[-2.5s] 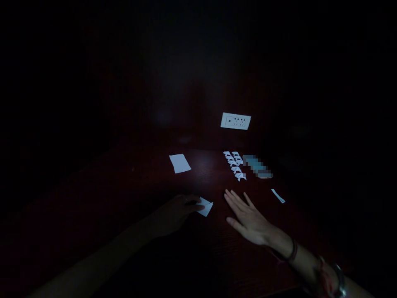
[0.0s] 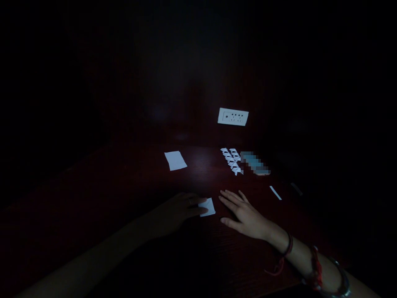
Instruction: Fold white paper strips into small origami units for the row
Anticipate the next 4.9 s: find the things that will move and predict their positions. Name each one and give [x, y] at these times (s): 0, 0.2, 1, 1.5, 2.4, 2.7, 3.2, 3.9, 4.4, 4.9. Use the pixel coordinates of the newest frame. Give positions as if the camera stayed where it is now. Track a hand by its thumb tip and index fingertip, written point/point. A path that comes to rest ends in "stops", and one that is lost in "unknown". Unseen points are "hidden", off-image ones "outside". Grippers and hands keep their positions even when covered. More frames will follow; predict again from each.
right hand: [224, 223]/[218, 198] [219, 219]/[215, 198] [216, 216]/[213, 199] [217, 215]/[212, 200] [216, 214]/[214, 202] [217, 214]/[214, 202] [216, 207]/[213, 203] [220, 212]/[215, 215] stops

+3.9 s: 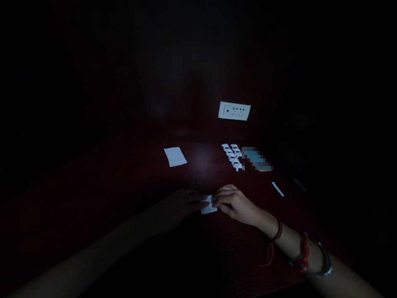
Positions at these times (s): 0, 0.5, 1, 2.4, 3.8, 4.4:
right hand: [218, 206]/[214, 209] [220, 207]/[210, 207] [219, 208]/[213, 207] [224, 202]/[217, 200] [216, 199]/[215, 201] [215, 198]/[215, 200]

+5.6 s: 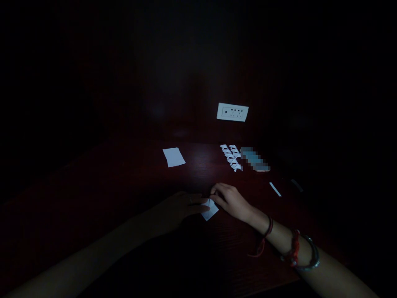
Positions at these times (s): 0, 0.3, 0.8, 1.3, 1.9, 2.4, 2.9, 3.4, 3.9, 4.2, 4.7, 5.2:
right hand: [213, 197]/[212, 197] [217, 206]/[210, 208] [218, 210]/[208, 210] [217, 210]/[213, 213] [218, 209]/[210, 207] [216, 209]/[210, 208] [217, 206]/[211, 206] [217, 205]/[213, 207] [217, 208]/[211, 209] [218, 211]/[210, 211] stops

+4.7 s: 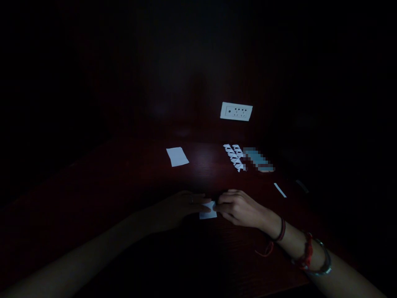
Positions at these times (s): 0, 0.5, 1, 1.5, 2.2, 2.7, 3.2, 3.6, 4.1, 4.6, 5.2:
left hand: [187, 212]/[209, 211] [186, 212]/[208, 212] [190, 210]/[208, 206] [188, 210]/[206, 207] [188, 212]/[206, 208] [192, 212]/[210, 209] [195, 216]/[209, 212] [194, 216]/[208, 212] [201, 221]/[207, 211] [204, 219]/[209, 208] unknown
right hand: [221, 212]/[218, 214] [222, 211]/[215, 213] [220, 210]/[214, 212] [220, 211]/[210, 212] [218, 205]/[210, 203] [213, 206]/[208, 197] [213, 208]/[208, 199] [213, 207]/[209, 199] [214, 209]/[210, 197] [213, 204]/[209, 196] [216, 200]/[212, 195]

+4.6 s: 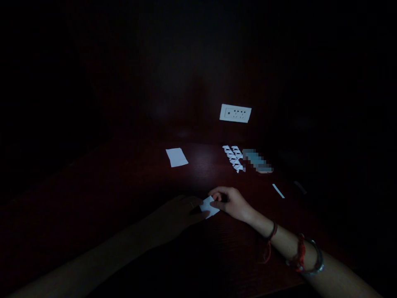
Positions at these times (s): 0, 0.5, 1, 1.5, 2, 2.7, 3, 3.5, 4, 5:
small folded white paper square: [209, 207] [211, 206] [211, 207] [211, 208] [211, 210] [211, 213] stops
right hand: [212, 205]/[208, 197] [215, 201]/[211, 196] [215, 199]/[211, 197] [216, 200]/[212, 202] [217, 203]/[217, 207] [218, 209]/[214, 208] [219, 209]/[217, 212] [218, 213]/[215, 213] [218, 215]/[216, 216] [219, 211]/[216, 210]

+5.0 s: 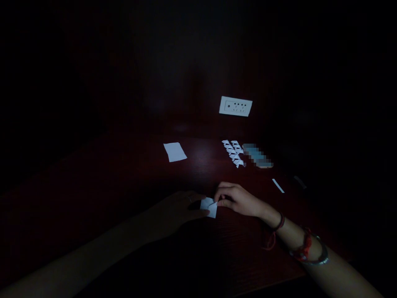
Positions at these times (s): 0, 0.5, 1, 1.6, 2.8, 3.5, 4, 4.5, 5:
small folded white paper square: [208, 208] [207, 207] [207, 205] [208, 200] stops
left hand: [193, 216]/[213, 213] [203, 212]/[209, 198] [206, 208]/[210, 193] [203, 203]/[209, 193] [197, 207]/[208, 201] [202, 208]/[212, 202] [202, 211]/[212, 205] [204, 207]/[212, 199] [194, 209]/[208, 201]
right hand: [218, 204]/[215, 204] [218, 204]/[213, 197] [216, 200]/[215, 198] [216, 195]/[217, 194] [215, 196]/[210, 190] [215, 200]/[212, 196] [216, 195]/[213, 197] stops

